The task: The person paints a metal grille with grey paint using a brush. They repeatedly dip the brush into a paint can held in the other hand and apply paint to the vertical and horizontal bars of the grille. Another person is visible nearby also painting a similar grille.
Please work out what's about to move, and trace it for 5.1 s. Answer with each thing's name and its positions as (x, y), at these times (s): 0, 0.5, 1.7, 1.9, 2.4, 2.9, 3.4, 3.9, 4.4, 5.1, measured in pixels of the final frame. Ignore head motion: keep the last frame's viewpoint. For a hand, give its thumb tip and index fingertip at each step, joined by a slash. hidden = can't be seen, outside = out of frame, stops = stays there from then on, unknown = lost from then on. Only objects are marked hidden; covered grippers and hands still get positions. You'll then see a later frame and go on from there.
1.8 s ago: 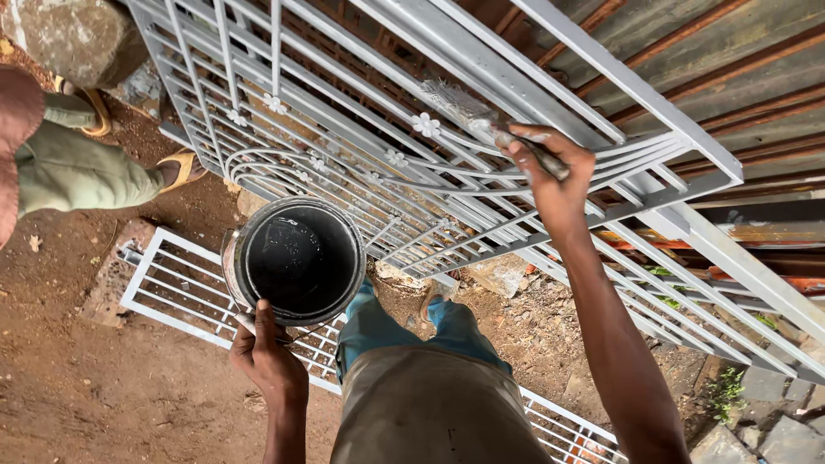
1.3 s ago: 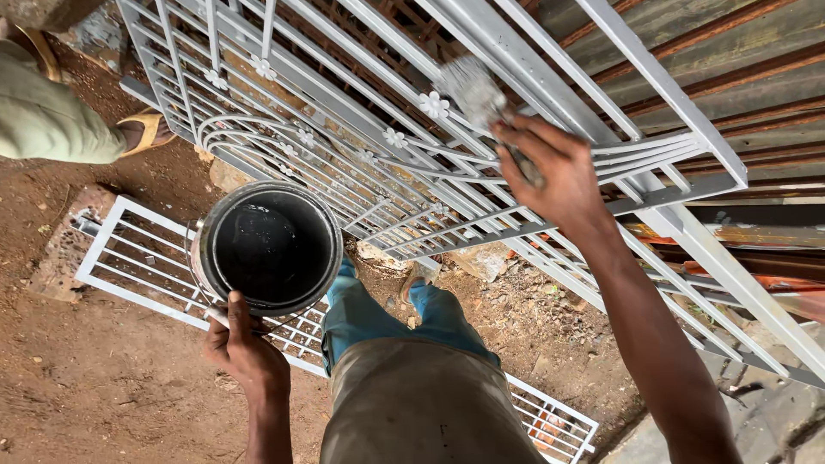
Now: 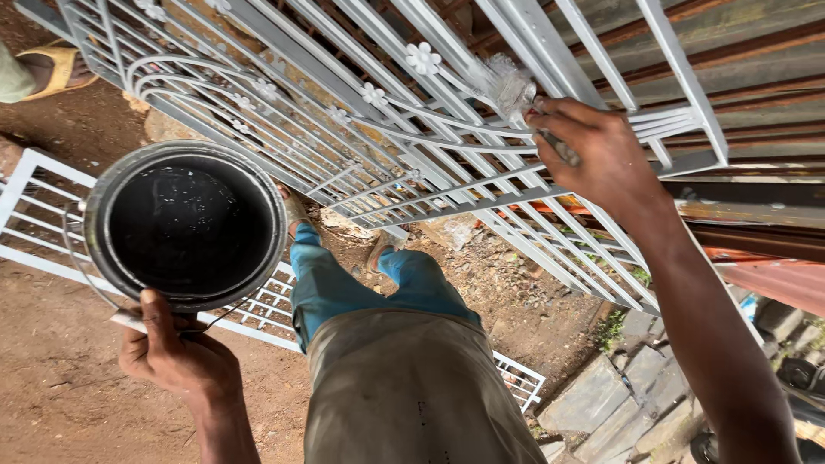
open grey paint can: (186, 227) (211, 232) (133, 231) (136, 232) (129, 236) (141, 289) (165, 336) (181, 354) (212, 365) (200, 366)
paintbrush: (527, 111) (559, 119) outside outside outside outside outside outside (288, 7) (417, 33)
left hand: (149, 293)/(174, 327) (160, 303)/(185, 330) (95, 303)/(123, 331) (99, 306)/(127, 331) (93, 307)/(126, 336) (108, 364)/(141, 382) (133, 409)/(157, 412) (163, 420)/(186, 427) (201, 428)/(219, 429) (196, 442)/(224, 453)
right hand: (546, 144)/(535, 127) (560, 139)/(549, 119) outside outside outside outside outside outside (320, 32)/(307, 21) (435, 26)/(420, 22)

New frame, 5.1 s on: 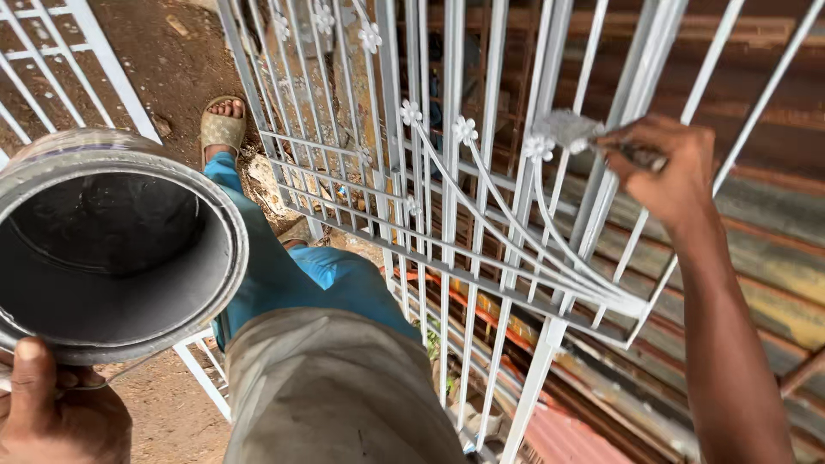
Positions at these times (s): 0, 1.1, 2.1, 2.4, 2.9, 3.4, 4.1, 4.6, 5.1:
open grey paint can: (106, 247) (119, 269) (189, 321) (204, 342) (208, 348) (189, 293) (336, 141) (423, 174) (422, 187)
paintbrush: (598, 142) (611, 64) (517, 245) (521, 224) (536, 249) (549, 261) (558, 340) (530, 375) (665, 343)
left hand: (25, 352)/(60, 386) (43, 381)/(71, 425) (133, 452)/outside outside outside (94, 387)/(128, 396) (257, 126)/(259, 160) (403, 146)/(385, 163) (413, 154)/(393, 164)
right hand: (616, 150)/(609, 138) (627, 53)/(625, 36) (518, 264)/(517, 254) (515, 251)/(517, 241) (538, 254)/(538, 247) (557, 267)/(558, 262) (566, 347)/(561, 336) (527, 395)/(534, 388) (646, 355)/(660, 351)

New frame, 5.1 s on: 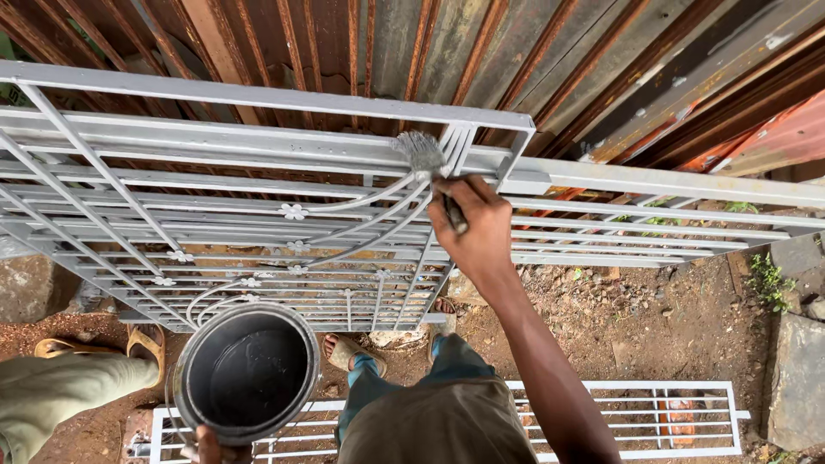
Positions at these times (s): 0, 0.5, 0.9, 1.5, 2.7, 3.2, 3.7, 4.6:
open grey paint can: (246, 372) (212, 391) (179, 397) (162, 422) (125, 463) outside outside outside
paintbrush: (434, 179) (452, 156) (430, 155) (438, 184) (343, 168) (305, 177) (199, 146) (225, 109)
left hand: (186, 407)/(207, 405) (153, 422)/(177, 414) (135, 426)/(162, 414) outside/(151, 456) outside unknown
right hand: (444, 204)/(444, 186) (449, 153)/(442, 148) (443, 157)/(438, 152) (452, 221)/(451, 216) (370, 174)/(359, 169) (328, 197)/(313, 184) (228, 152)/(216, 143) (232, 79)/(225, 85)

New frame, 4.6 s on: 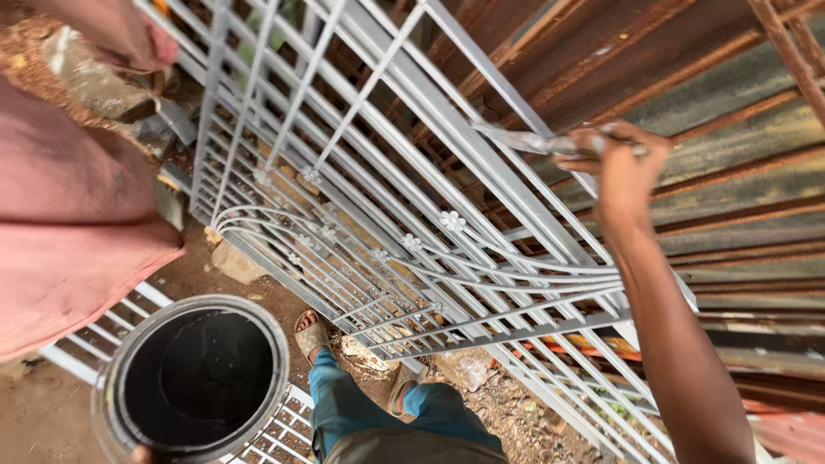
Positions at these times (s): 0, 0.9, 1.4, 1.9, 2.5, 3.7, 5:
open grey paint can: (195, 380) (466, 350) (535, 364) (494, 337) (484, 347) (358, 318) (381, 322)
paintbrush: (557, 144) (486, 359) (611, 389) (578, 377) (543, 414) (577, 360) (559, 347)
left hand: (176, 407)/(193, 411) (442, 408)/(445, 445) (511, 419)/(513, 451) (456, 365)/(450, 394) (450, 363)/(441, 394) (332, 349)/(328, 330) (353, 369)/(365, 352)
right hand: (589, 134)/(582, 133) (479, 369)/(475, 345) (624, 396)/(616, 386) (627, 404)/(615, 398) (585, 446)/(570, 441) (575, 376)/(576, 366) (551, 386)/(551, 379)

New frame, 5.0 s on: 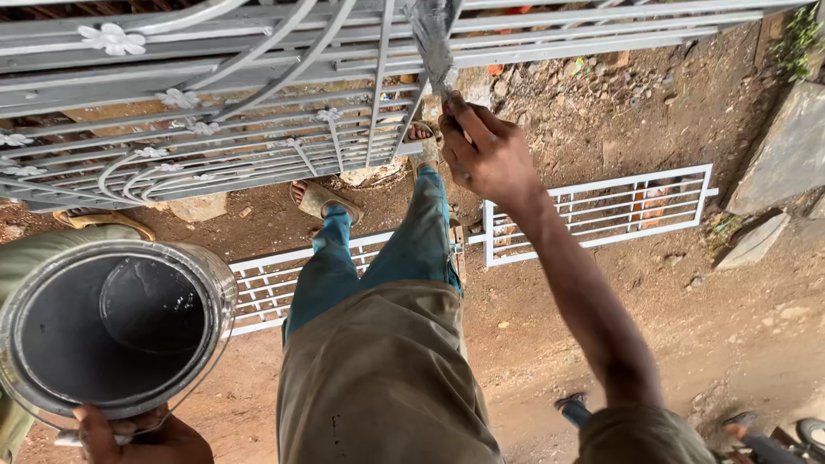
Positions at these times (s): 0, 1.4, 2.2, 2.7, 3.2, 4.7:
open grey paint can: (116, 327) (131, 302) (156, 292) (147, 304) (175, 301) (175, 310)
paintbrush: (442, 71) (447, 116) (466, 106) (467, 94) (486, 48) (379, 124)
left hand: (136, 396)/(86, 409) (79, 385)/(109, 349) (164, 378)/(113, 379) (108, 382)/(152, 363) (185, 381)/(135, 388) (176, 381)/(150, 389)
right hand: (465, 134)/(458, 126) (449, 152)/(445, 142) (490, 133)/(483, 124) (513, 112)/(507, 107) (505, 60)/(503, 53) (387, 157)/(391, 146)

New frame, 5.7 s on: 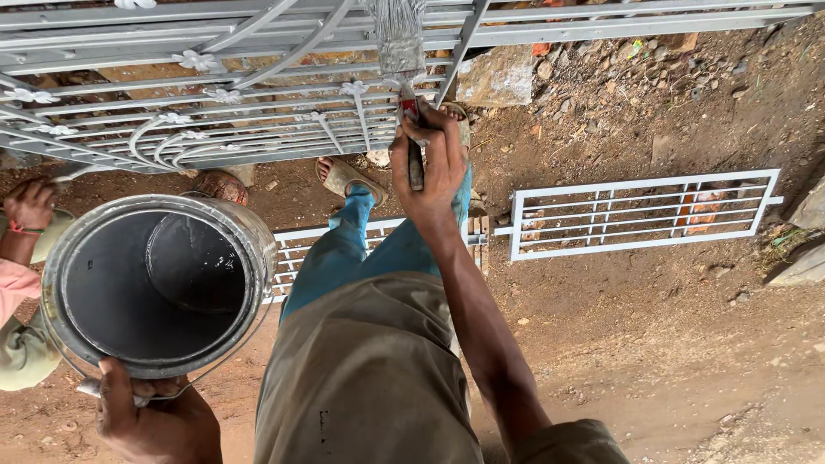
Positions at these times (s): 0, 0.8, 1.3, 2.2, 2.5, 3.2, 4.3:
open grey paint can: (159, 285) (178, 291) (180, 279) (195, 280) (195, 285) (233, 248) (255, 213)
paintbrush: (407, 93) (418, 51) (443, 34) (355, 44) (362, 53) (401, 207) (403, 217)
left hand: (137, 366)/(158, 390) (150, 362)/(174, 375) (179, 360)/(145, 355) (186, 353)/(174, 340) (194, 352)/(170, 346) (193, 313)/(214, 342) (238, 280)/(258, 308)
right hand: (404, 137)/(410, 125) (433, 95)/(430, 77) (450, 59)/(447, 52) (379, 83)/(376, 74) (392, 77)/(384, 71) (440, 227)/(434, 218) (447, 215)/(437, 217)

